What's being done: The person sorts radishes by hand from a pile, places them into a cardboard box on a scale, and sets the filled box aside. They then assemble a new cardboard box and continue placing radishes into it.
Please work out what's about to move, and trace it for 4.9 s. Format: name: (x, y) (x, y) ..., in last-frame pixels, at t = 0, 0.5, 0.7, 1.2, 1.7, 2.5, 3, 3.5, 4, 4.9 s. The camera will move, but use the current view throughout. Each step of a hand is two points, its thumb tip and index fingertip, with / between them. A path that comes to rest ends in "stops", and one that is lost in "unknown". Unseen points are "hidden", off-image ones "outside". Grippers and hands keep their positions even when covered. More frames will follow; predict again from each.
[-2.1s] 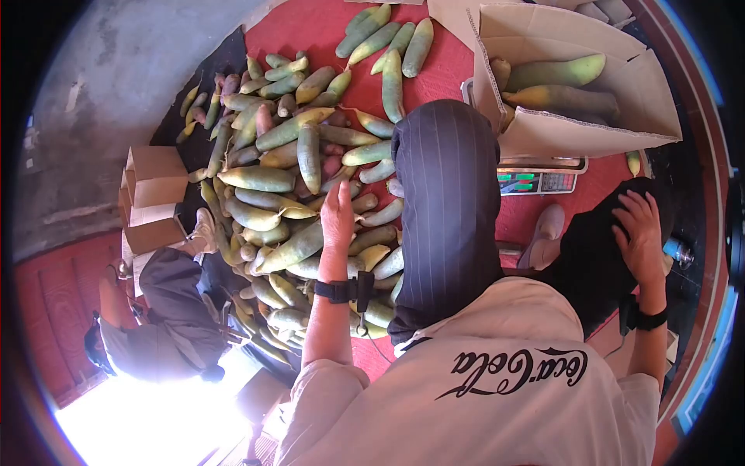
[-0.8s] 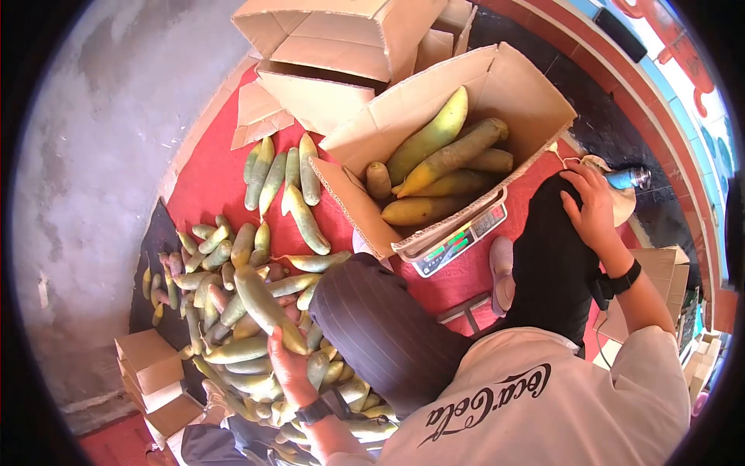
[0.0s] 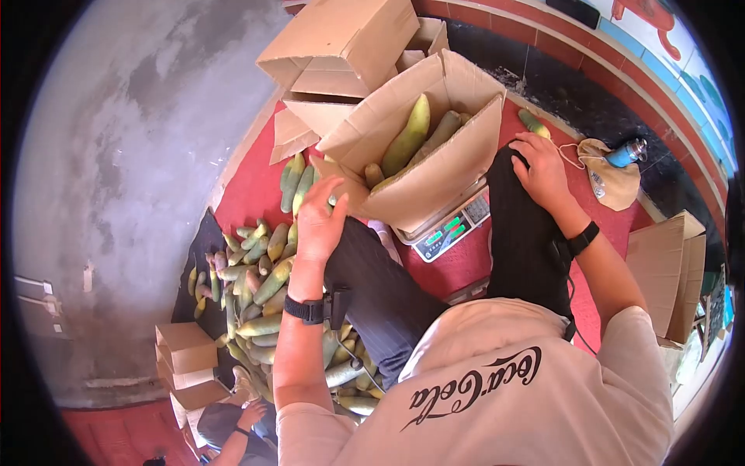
long curved pale green radish: (323, 213) (323, 213) (323, 213) (323, 213) (323, 213) (329, 217) (322, 216) (376, 137) (402, 136) (402, 136)
left hand: (346, 199)/(342, 181) (326, 228)/(315, 219) (324, 228)/(313, 223) (302, 227)/(304, 221) (299, 277)/(310, 276) (343, 234)/(325, 236) (323, 228)/(329, 226) (316, 161)/(314, 139) (296, 203)/(299, 201) (336, 181)/(334, 187)
right hand: (517, 159)/(515, 146) (524, 159)/(522, 147) (526, 158)/(523, 146) (522, 158)/(519, 145) (522, 156)/(515, 142) (528, 148)/(526, 139) (526, 150)/(521, 138) (513, 161)/(504, 143) (519, 159)/(512, 145) (516, 131)/(514, 119)

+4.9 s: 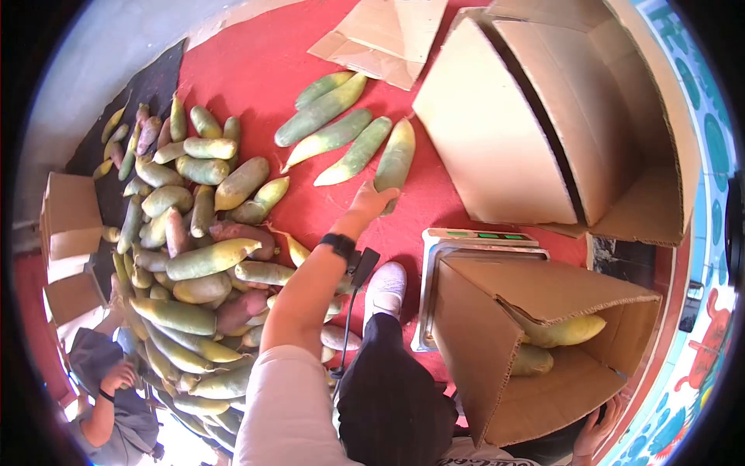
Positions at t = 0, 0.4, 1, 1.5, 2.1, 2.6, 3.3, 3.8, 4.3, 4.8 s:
plump green radish with pale tip: (395, 163) (290, 322) hidden hidden hidden hidden hidden hidden hidden hidden
slim light green radish: (355, 153) (355, 153) (365, 147) (264, 327) hidden hidden hidden hidden hidden hidden
tapered green radish with thin root: (328, 139) (328, 139) (328, 139) (328, 139) (338, 137) (315, 203) (244, 298) stops
large long green radish: (320, 111) (320, 111) (320, 111) (320, 111) (320, 111) (320, 111) (320, 111) (337, 113) (337, 121) (327, 137)
left hand: (400, 193)/(381, 183) (252, 348)/(262, 311) (347, 184)/(335, 166) (233, 340)/(237, 311) (313, 173)/(301, 149) (290, 220)/(280, 219) (276, 167)/(267, 136) (315, 154)/(294, 134) (318, 149)/(325, 149) (310, 157)/(317, 159)
right hand: (601, 409)/(609, 396) (604, 402)/(618, 389) (603, 400)/(620, 385) (606, 395)/(623, 378) (605, 397)/(623, 383) (600, 386)/(615, 368) (596, 387)/(614, 364) (606, 384)/(619, 372) (601, 386)/(614, 374) (599, 394)/(616, 378)

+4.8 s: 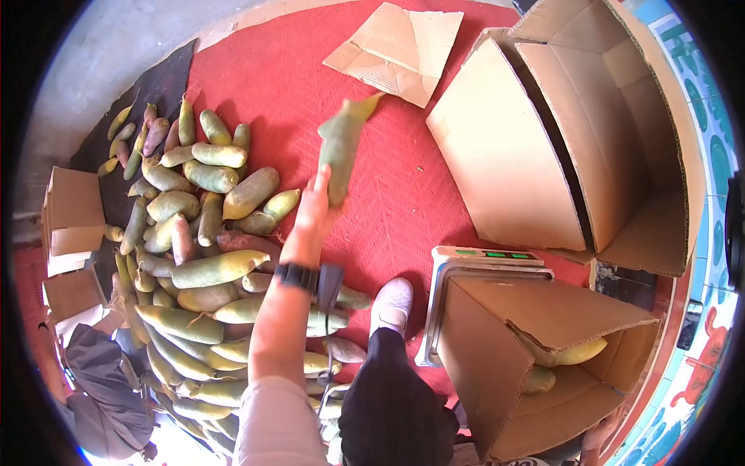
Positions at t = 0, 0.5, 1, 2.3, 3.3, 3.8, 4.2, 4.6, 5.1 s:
large long green radish: (341, 151) (318, 325) (262, 378) (191, 370) (197, 366) stops
small green radish: (329, 127) (329, 127) (329, 127) (329, 127) (329, 127) (279, 302) hidden hidden hidden
empty brown cardboard box: hidden hidden hidden outside outside outside outside outside (537, 465)
left hand: (324, 172)/(330, 174) (293, 354)/(302, 341) (242, 416)/(250, 393) (255, 359)/(236, 341) (409, 252)/(415, 244) (286, 370)/(286, 355) (252, 412)/(242, 389) (283, 376)/(283, 352) outside/(308, 447)
right hand: (597, 411)/(614, 395) (599, 411)/(614, 398) (591, 432)/(599, 421) (576, 464)/(585, 459) (581, 457)/(589, 448) (576, 458)/(585, 450) outside/(581, 463) outside outside

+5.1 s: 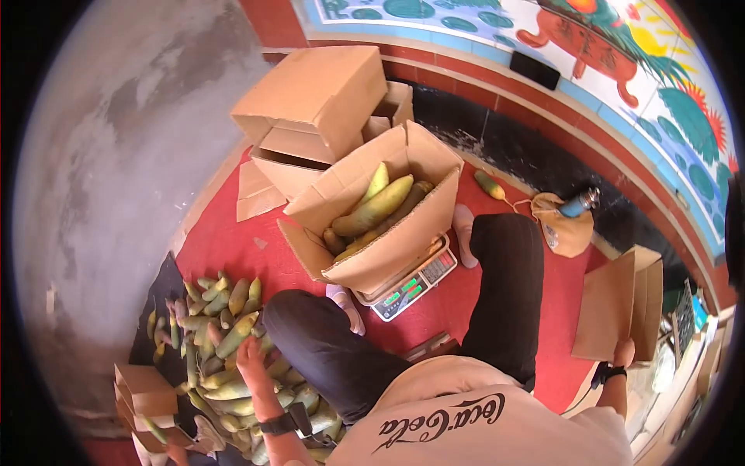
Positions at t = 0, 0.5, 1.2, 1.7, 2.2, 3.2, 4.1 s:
empty brown cardboard box: (620, 309) (594, 275) (342, 10) (290, 64) (290, 78) (295, 62) (295, 62)
left hand: (252, 341)/(254, 336) (268, 227)/(276, 217) (304, 228)/(291, 215) (305, 231)/(292, 217) (299, 228)/(285, 216) (303, 223)/(285, 216) (307, 256)/(304, 255)
right hand: (621, 339)/(625, 342) (611, 318)/(616, 315) (413, 54)/(410, 40) (332, 83)/(320, 77) (355, 119)/(349, 109) (532, 148)/(527, 131) (442, 153)/(441, 153)

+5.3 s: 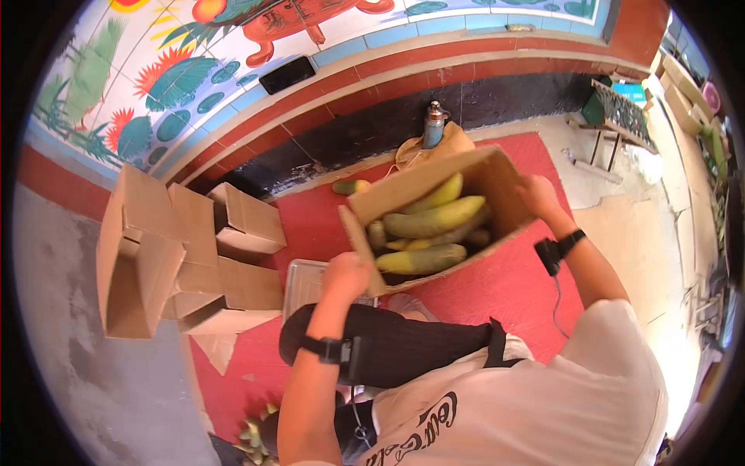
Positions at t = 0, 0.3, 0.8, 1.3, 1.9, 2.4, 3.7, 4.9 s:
open cardboard box of radishes: (436, 221) (543, 253) (538, 261) (538, 261) (553, 246) (600, 240) hidden hidden
empty brown cardboard box: (137, 254) (137, 254) (137, 254) (137, 254) (137, 254) (137, 254) (140, 260) (246, 361)
left hand: (368, 266)/(362, 269) (464, 258)/(457, 273) (250, 315)/(262, 324) (263, 405)/(249, 400) (267, 417)/(259, 413) (265, 419)/(256, 417) (279, 458)/(274, 458) outside/(246, 452)
right hand: (517, 190)/(522, 187) (607, 232)/(610, 233) (525, 143)/(515, 149) (425, 201)/(425, 200) (476, 255)/(477, 254) (528, 258)/(529, 258) (162, 230)/(161, 214) (237, 281)/(237, 273)

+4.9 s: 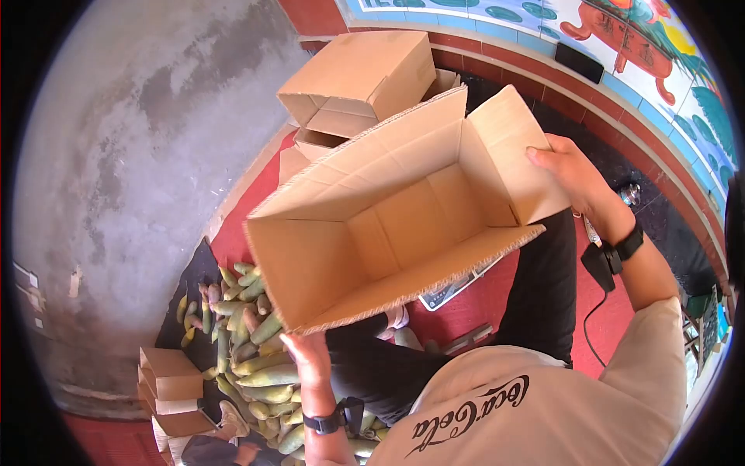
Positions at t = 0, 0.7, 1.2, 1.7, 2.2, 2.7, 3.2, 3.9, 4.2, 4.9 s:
large long green radish: (271, 375) (271, 375) (271, 375) (271, 375) (271, 375) (271, 375) (271, 375) (271, 375) (269, 374) (284, 359)
empty brown cardboard box: (396, 216) (423, 206) (433, 208) (434, 200) stops
left hand: (274, 335)/(283, 296) (355, 267)/(361, 257) (367, 264)/(363, 249) (359, 256)/(343, 241) (352, 246)/(334, 235) (270, 290)/(259, 277) (310, 347)/(295, 349) (306, 359)/(281, 368) (300, 364)/(281, 386) (277, 363)/(284, 359)
right hand: (528, 153)/(515, 146) (504, 149)/(500, 148) (499, 144)/(496, 143) (518, 143)/(515, 125) (547, 176)/(544, 166) (547, 180)/(545, 174) (546, 182)/(544, 178) stops

